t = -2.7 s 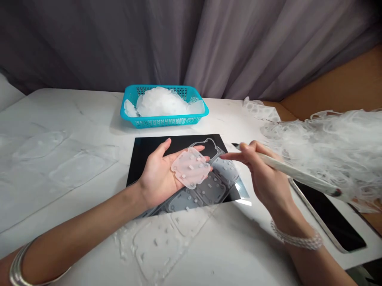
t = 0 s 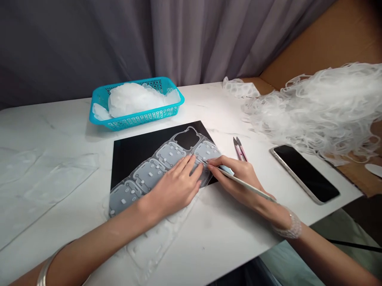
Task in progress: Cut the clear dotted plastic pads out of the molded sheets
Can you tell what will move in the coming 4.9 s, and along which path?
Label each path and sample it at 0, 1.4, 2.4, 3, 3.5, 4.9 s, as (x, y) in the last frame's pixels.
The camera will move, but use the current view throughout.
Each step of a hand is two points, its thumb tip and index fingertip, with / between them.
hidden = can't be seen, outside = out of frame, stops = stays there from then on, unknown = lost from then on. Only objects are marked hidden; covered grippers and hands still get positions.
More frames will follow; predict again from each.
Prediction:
white craft knife: (242, 182) (347, 138) (250, 149) (235, 163) (248, 163) (261, 150)
clear dotted plastic pad: (207, 152) (273, 122) (175, 170) (179, 175) (190, 157) hidden
left hand: (203, 180)/(209, 167) (198, 182)/(202, 164) (149, 155)/(180, 157) (152, 157)/(186, 162) (152, 160)/(177, 161) (186, 195)/(192, 170)
right hand: (211, 167)/(208, 169) (296, 121)/(295, 117) (221, 125)/(223, 146) (191, 162)/(210, 159) (199, 151)/(220, 153) (227, 128)/(224, 124)

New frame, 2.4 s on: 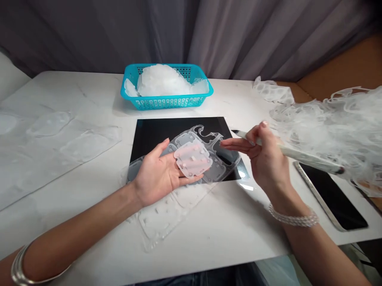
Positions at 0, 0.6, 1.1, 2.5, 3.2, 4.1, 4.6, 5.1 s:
white craft knife: (288, 152) (266, 163) (283, 166) (300, 156) (254, 198) (230, 210) (286, 156) hidden
clear molded plastic sheet: (176, 181) (176, 181) (176, 181) (176, 181) (176, 181) (176, 181) (177, 168) (173, 168)
clear dotted plastic pad: (193, 158) (197, 163) (212, 148) hidden hidden hidden hidden hidden
clear dotted plastic pad: (215, 166) (215, 166) (215, 166) (215, 166) (215, 166) (215, 166) (231, 143) hidden
left hand: (173, 137)/(200, 147) (176, 140)/(207, 153) (176, 143)/(195, 150) (200, 184)/(210, 162) (203, 197)/(203, 170) (201, 195)/(202, 170) (199, 194)/(203, 170) (190, 160)/(203, 157)
right hand: (260, 120)/(253, 144) (216, 152)/(236, 155) (227, 143)/(249, 150) (267, 125)/(260, 121) (219, 174)/(213, 171) (212, 179)/(204, 178) (257, 145)/(247, 140) unknown

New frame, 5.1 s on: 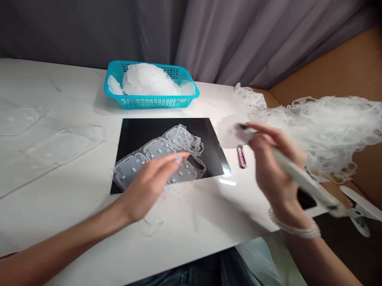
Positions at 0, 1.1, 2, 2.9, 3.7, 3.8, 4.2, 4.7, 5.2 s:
white craft knife: hidden (233, 158) (233, 178) (232, 156) (253, 134) (259, 136) (216, 157) (211, 166) (201, 171)
clear molded plastic sheet: (162, 167) (162, 167) (162, 167) (162, 167) (172, 164) (172, 165) (168, 170) (164, 169) (164, 169)
clear dotted plastic pad: hidden (175, 165) (186, 158) (125, 22) hidden hidden hidden hidden hidden
clear dotted plastic pad: (180, 137) (180, 137) (180, 137) (180, 137) (189, 137) (190, 137) (180, 138) (174, 135) (174, 135)
clear dotted plastic pad: (182, 173) (182, 173) (182, 173) (182, 173) (191, 171) (190, 174) (188, 173) (187, 173) hidden
left hand: (178, 158)/(190, 155) (145, 149)/(175, 153) (143, 148)/(170, 149) (138, 64)/(126, 22) (185, 165)/(193, 151) (186, 164)/(193, 148) (181, 169)/(179, 150) stops

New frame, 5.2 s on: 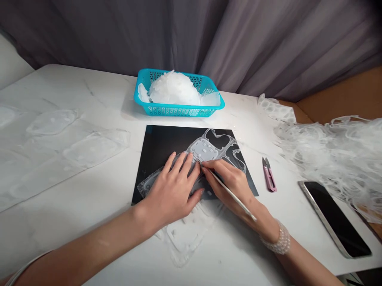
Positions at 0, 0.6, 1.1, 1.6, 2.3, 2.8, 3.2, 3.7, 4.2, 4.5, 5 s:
white craft knife: (230, 192) (221, 196) (219, 188) (329, 157) (299, 169) (244, 168) (243, 163) (259, 173) (248, 162) (319, 207) (326, 218)
clear molded plastic sheet: (188, 184) (188, 184) (188, 184) (189, 188) (191, 196) (192, 196) (191, 193) (193, 195) (191, 192) (198, 195) (200, 199)
clear dotted plastic pad: (203, 149) (203, 149) (203, 149) (263, 141) (200, 182) (198, 173) (196, 171) (204, 175) (227, 178) (235, 178) (248, 186)
left hand: (202, 186)/(199, 163) (200, 185)/(198, 163) (200, 187)/(196, 162) (198, 185)/(198, 160) (205, 171)/(208, 164) (201, 162)/(202, 156) (194, 156)/(198, 155) (214, 165)/(201, 160) (235, 168)/(213, 153) (227, 159)/(224, 155) (222, 158)/(217, 153)
right hand: (207, 169)/(202, 168) (205, 169)/(204, 180) (198, 163)/(189, 156) (290, 133)/(292, 130) (252, 137)/(234, 156) (219, 153)/(235, 157) (211, 152)/(227, 158) (215, 159)/(237, 160) (233, 146)/(243, 154) (244, 157)/(279, 176) (243, 164)/(284, 188)

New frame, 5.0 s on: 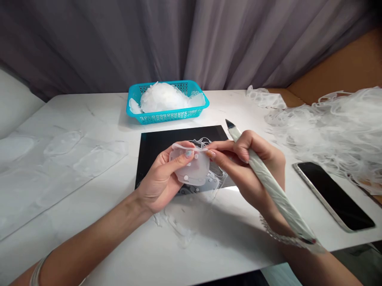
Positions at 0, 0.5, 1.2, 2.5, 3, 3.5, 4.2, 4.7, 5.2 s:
white craft knife: (270, 183) (277, 168) (281, 163) (229, 155) (237, 142) (281, 177) (232, 206) (232, 208) (257, 180)
clear molded plastic sheet: (186, 188) (186, 188) (186, 188) (185, 182) (189, 163) (191, 163) (186, 166) (186, 166) (189, 166)
clear dotted plastic pad: (191, 164) (198, 156) (204, 155) hidden hidden hidden hidden hidden hidden
clear dotted plastic pad: (204, 183) (204, 183) (204, 183) (203, 180) (207, 163) (210, 162) (204, 164) (204, 164) (210, 160)
left hand: (194, 150)/(190, 147) (190, 146)/(196, 145) (183, 139)/(203, 140) (186, 131)/(190, 111) (186, 124)/(187, 122) (196, 189)/(202, 174) (195, 190)/(199, 177) (195, 191)/(200, 177) (192, 192)/(201, 176)
right hand: (209, 152)/(243, 166) (215, 142)/(243, 148) (229, 134)/(250, 145) (222, 150)/(230, 147) (236, 135)/(235, 133) (240, 152)/(229, 150) (206, 183)/(202, 185) (206, 181)/(198, 177) (225, 164)/(213, 160)

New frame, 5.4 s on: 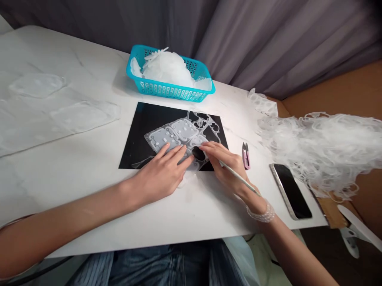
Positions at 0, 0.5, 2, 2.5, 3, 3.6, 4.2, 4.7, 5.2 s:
white craft knife: (233, 172) (266, 171) (242, 132) (217, 103) (223, 118) (229, 146) (216, 161) (211, 165) (240, 135)
clear molded plastic sheet: (182, 143) (184, 143) (185, 153) (187, 158) (184, 151) (192, 147) (192, 144) (192, 144) (200, 151)
clear dotted plastic pad: (200, 141) (202, 150) (198, 146) (200, 149) (195, 141) (195, 133) (195, 131) (195, 131) (210, 128)
left hand: (182, 168)/(192, 156) (184, 157)/(189, 146) (167, 146)/(166, 138) (170, 155)/(169, 144) (169, 155)/(170, 142) (202, 178)/(206, 167) (193, 166)/(192, 149) (193, 166)/(190, 147) (190, 165)/(190, 145)
right hand: (209, 154)/(197, 148) (256, 149)/(222, 147) (243, 119)/(225, 122) (231, 87)/(212, 98) (220, 108)/(211, 111) (208, 130)/(204, 131) (195, 146)/(189, 148) (194, 148)/(186, 144) (227, 122)/(218, 119)

